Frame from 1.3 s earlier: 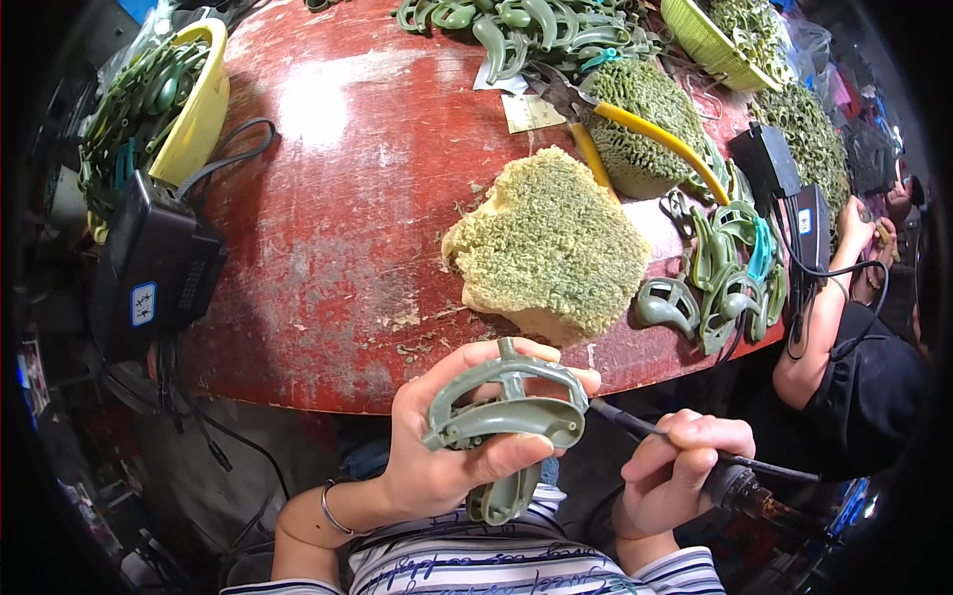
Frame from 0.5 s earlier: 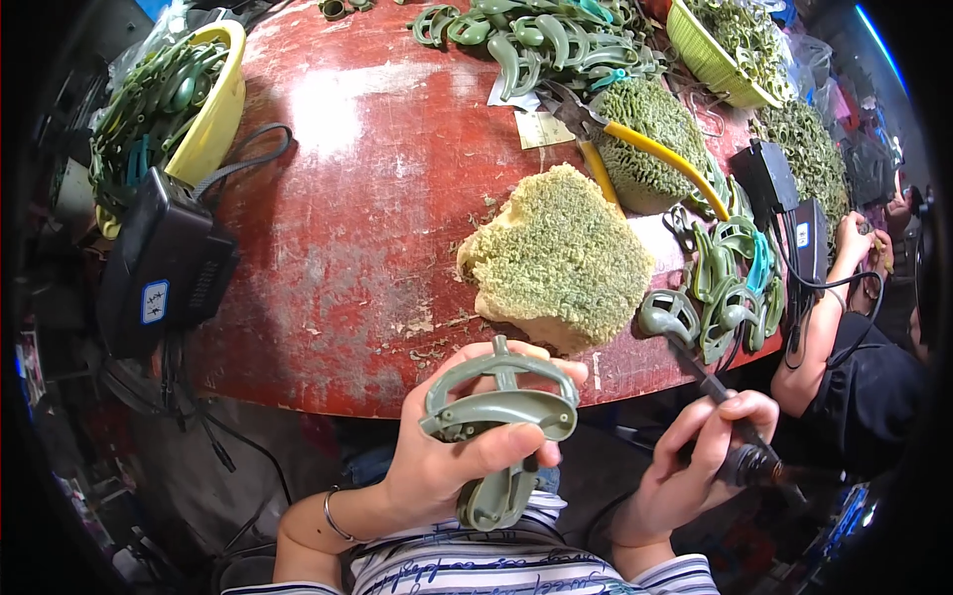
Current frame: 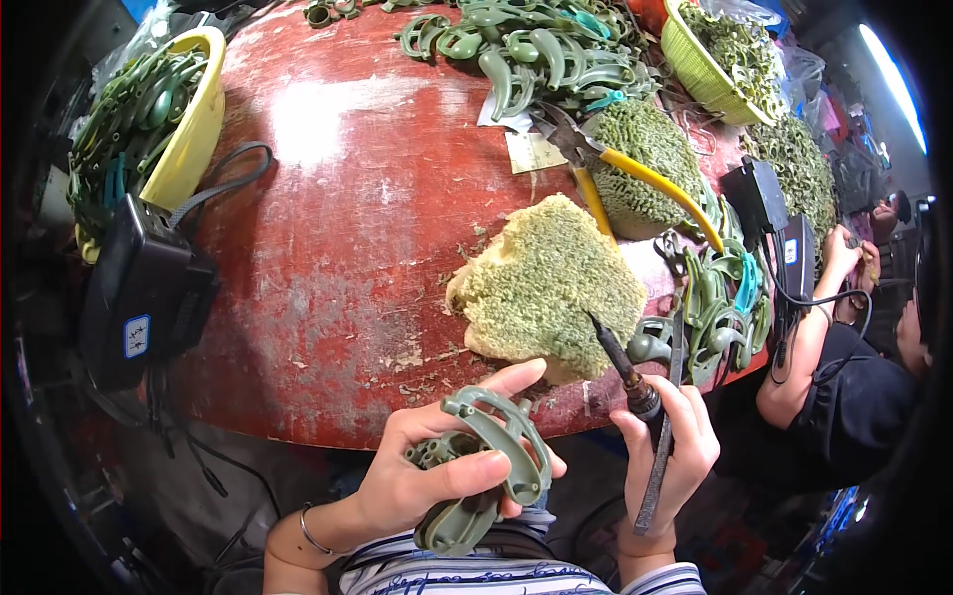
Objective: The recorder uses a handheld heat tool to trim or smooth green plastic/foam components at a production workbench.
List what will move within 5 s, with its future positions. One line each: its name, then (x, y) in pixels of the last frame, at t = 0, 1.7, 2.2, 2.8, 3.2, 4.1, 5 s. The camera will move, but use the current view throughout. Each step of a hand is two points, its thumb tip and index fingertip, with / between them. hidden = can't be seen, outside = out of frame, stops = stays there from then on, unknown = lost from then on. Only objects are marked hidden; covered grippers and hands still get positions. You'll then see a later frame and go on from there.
black soldering iron: (642, 396) hidden (653, 399) (607, 420) (630, 423) (643, 391) (651, 377)
thin metal file: (666, 424) hidden (655, 441) (631, 434) (643, 429) (662, 416) (670, 408)
left hand: (508, 456)/(528, 377) (495, 427)/(525, 361) (490, 433)/(521, 371) (489, 418)/(527, 360) stops

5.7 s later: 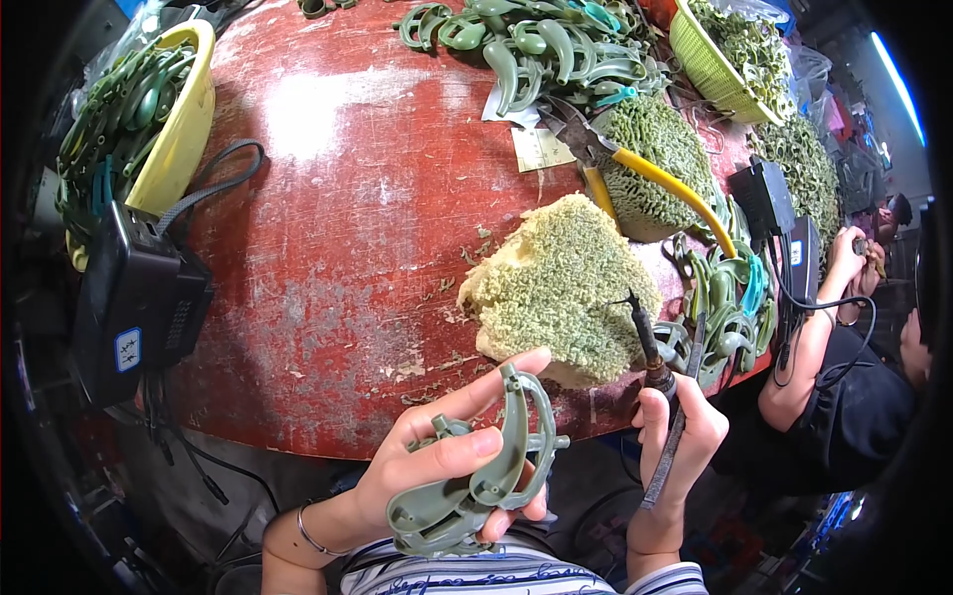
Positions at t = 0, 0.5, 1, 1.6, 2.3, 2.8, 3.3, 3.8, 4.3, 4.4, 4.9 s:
black soldering iron: (658, 379) (670, 386) (655, 389) (611, 428) (609, 430) (610, 429) (611, 428) (646, 403) (608, 433) (612, 435) (604, 431)
thin metal file: (679, 409) (685, 415) (676, 420) (640, 431) (639, 433) (640, 433) (640, 433) (666, 426) (637, 440) (641, 442) (633, 436)
right hand: (632, 391)/(656, 383) (643, 392)/(662, 384) (627, 401)/(663, 388) (567, 447)/(613, 414) (565, 447)/(610, 413) unknown

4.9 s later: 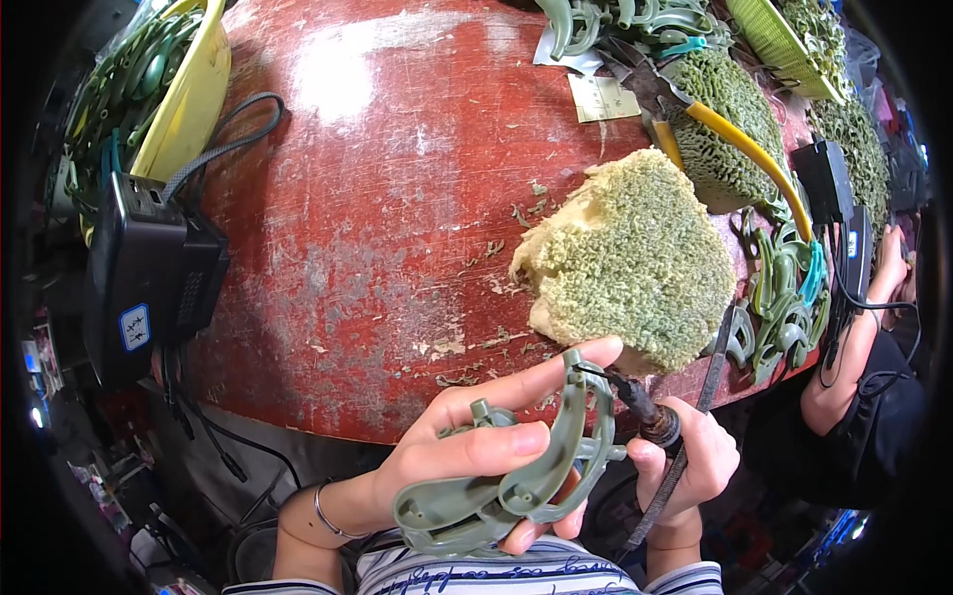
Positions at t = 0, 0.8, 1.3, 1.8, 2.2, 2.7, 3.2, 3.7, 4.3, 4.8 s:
bunch of green curved plastic parts: (512, 458) (521, 461) (516, 460) (547, 482) (538, 480) (487, 452) (380, 465) hidden (145, 17) hidden
black soldering iron: (660, 425) (672, 427) (677, 429) (729, 406) (722, 434) (780, 362) (765, 19) (700, 36) (741, 2) (824, 29)
thin metal file: (689, 434) (700, 436) (704, 431) (736, 435) (736, 446) (781, 420) (797, 80) (706, 69) (768, 84) (863, 138)
teal curved plastic part: (685, 48) (685, 48) (685, 48) (685, 48) (685, 48) (685, 48) hidden hidden hidden (703, 17)
left hand: (542, 431)/(597, 356) (549, 431)/(596, 353) (550, 430)/(591, 352) (577, 477)/(596, 370) (566, 486)/(580, 378) (504, 446)/(549, 365) (370, 410)/(447, 352) unknown
right hand: (606, 444)/(664, 407) (612, 446)/(670, 409) (621, 452)/(667, 413) (686, 407)/(718, 394) (693, 448)/(715, 414) (729, 361)/(746, 354) (743, 52)/(749, 57) (706, 53)/(713, 19) (751, 6)/(737, 33) (775, 27)/(783, 25)

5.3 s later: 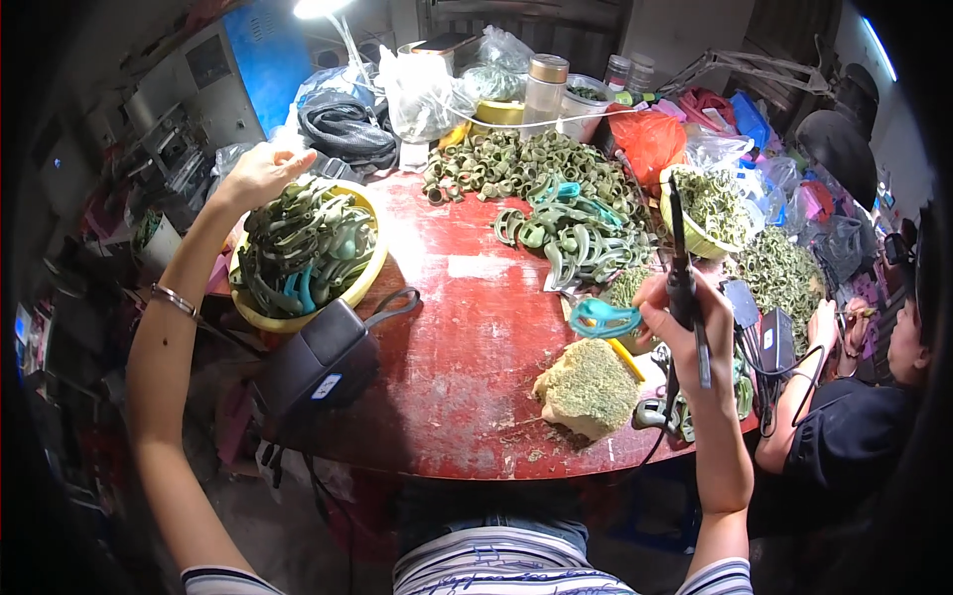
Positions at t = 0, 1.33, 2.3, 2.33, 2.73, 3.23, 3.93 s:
black soldering iron: (681, 283) (678, 408) (686, 472) (689, 473) (689, 471) (681, 472) (684, 478)
thin metal file: (700, 327) (659, 411) (662, 461) stops
teal curved plastic part: (603, 318) (541, 433) (544, 440) (544, 439) (554, 437) (551, 441) (552, 451)
left hand: (317, 156)/(304, 167) (551, 439)/(566, 410) (571, 456)/(561, 407) (572, 453)/(556, 407) (574, 442)/(572, 410) (585, 451)/(566, 406) (579, 467)/(562, 405)
right hand: (646, 309)/(652, 299) (648, 432)/(629, 399) (670, 457)/(654, 460) (670, 457)/(655, 460) (675, 463)/(657, 460) (664, 462)/(649, 461) (666, 457)/(656, 457)

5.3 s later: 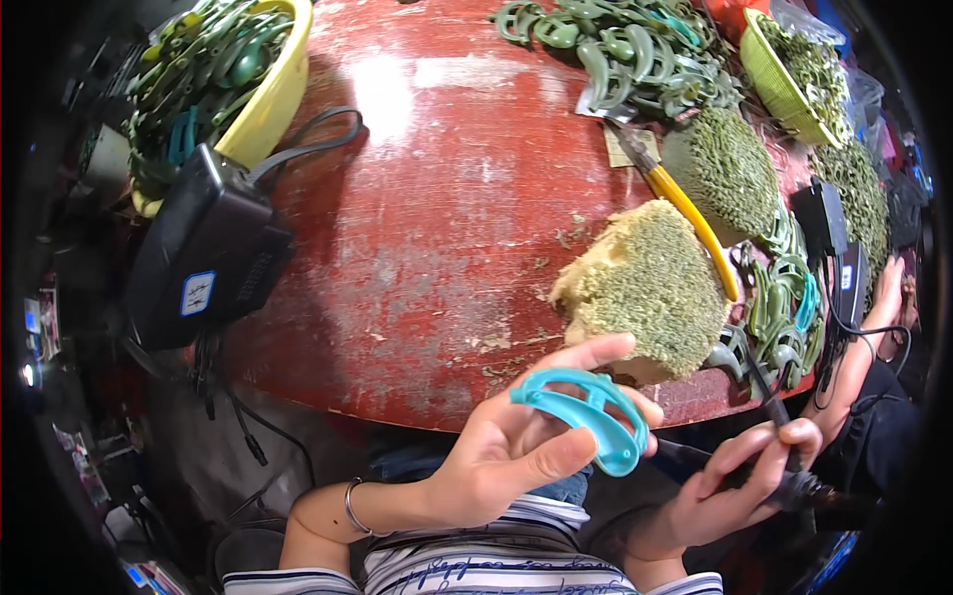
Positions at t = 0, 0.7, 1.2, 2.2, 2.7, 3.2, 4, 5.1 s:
black soldering iron: (789, 489) (703, 401) (707, 448) (782, 173) (777, 211) stops
thin metal file: (771, 402) (719, 423) (726, 439) (825, 176) (746, 249) (757, 192) (459, 68) (611, 245)
teal curved plastic part: (584, 419) (579, 444) (582, 426) (490, 396) (613, 369) (612, 381) (576, 359) (187, 102)
yellow-handled cutting pliers: (661, 177) (661, 177) (661, 177) (661, 177) (675, 186) (675, 143) (390, 82) (409, 38)
worn yellow-green sponge: (643, 290) (643, 290) (643, 290) (643, 290) (643, 290) (622, 302) (607, 273) (604, 293)
left hand: (596, 434)/(603, 328) (548, 425)/(601, 343) (574, 445)/(593, 360) (567, 397)/(582, 400) (630, 356)/(668, 296) (587, 377)/(635, 310) (580, 359)/(615, 278) (199, 107)/(199, 50)
right hand: (768, 450)/(807, 415) (679, 411)/(708, 401) (681, 468)/(692, 435) (783, 193)/(798, 180) (707, 240)/(728, 237) (707, 207)/(721, 164) (435, 77)/(435, 64) (571, 336)/(568, 223)

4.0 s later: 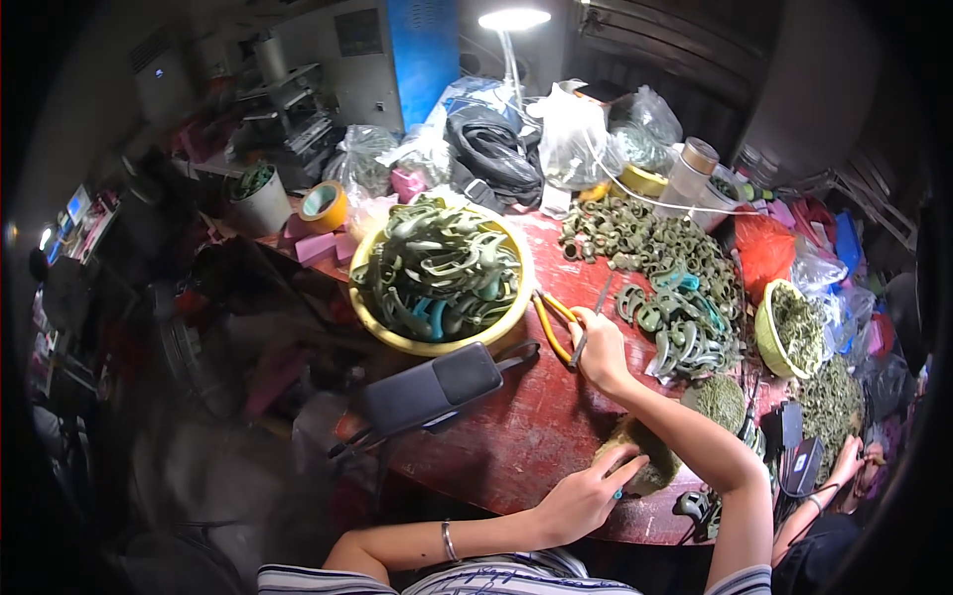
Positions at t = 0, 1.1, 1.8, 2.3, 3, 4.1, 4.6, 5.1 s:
thin metal file: (590, 320) (646, 442) (684, 481) (674, 474) (664, 467) stops
teal curved plastic part: (618, 492) (479, 305) hidden hidden hidden hidden hidden hidden
yellow-handled cutting pliers: (551, 317) (603, 336) stops
worn yellow-green sponge: (640, 455) (635, 465) (654, 492) (645, 483) stops
heap of green curved plastic parts: (677, 324) (677, 324) (676, 322) (664, 328) (645, 350) (606, 378) (610, 373) (601, 371)
left hand: (618, 494)/(646, 457) (480, 308)/(500, 280) (706, 361)/(731, 353) (644, 412)/(656, 402) (672, 354)/(677, 343) (675, 315)/(696, 277) (656, 331)/(663, 330) (663, 337)/(656, 305)
right hand: (575, 321)/(575, 310) (614, 483)/(630, 429) (634, 509)/(674, 462) (627, 499)/(665, 455) (633, 487)/(655, 454) (622, 490)/(653, 457) stops

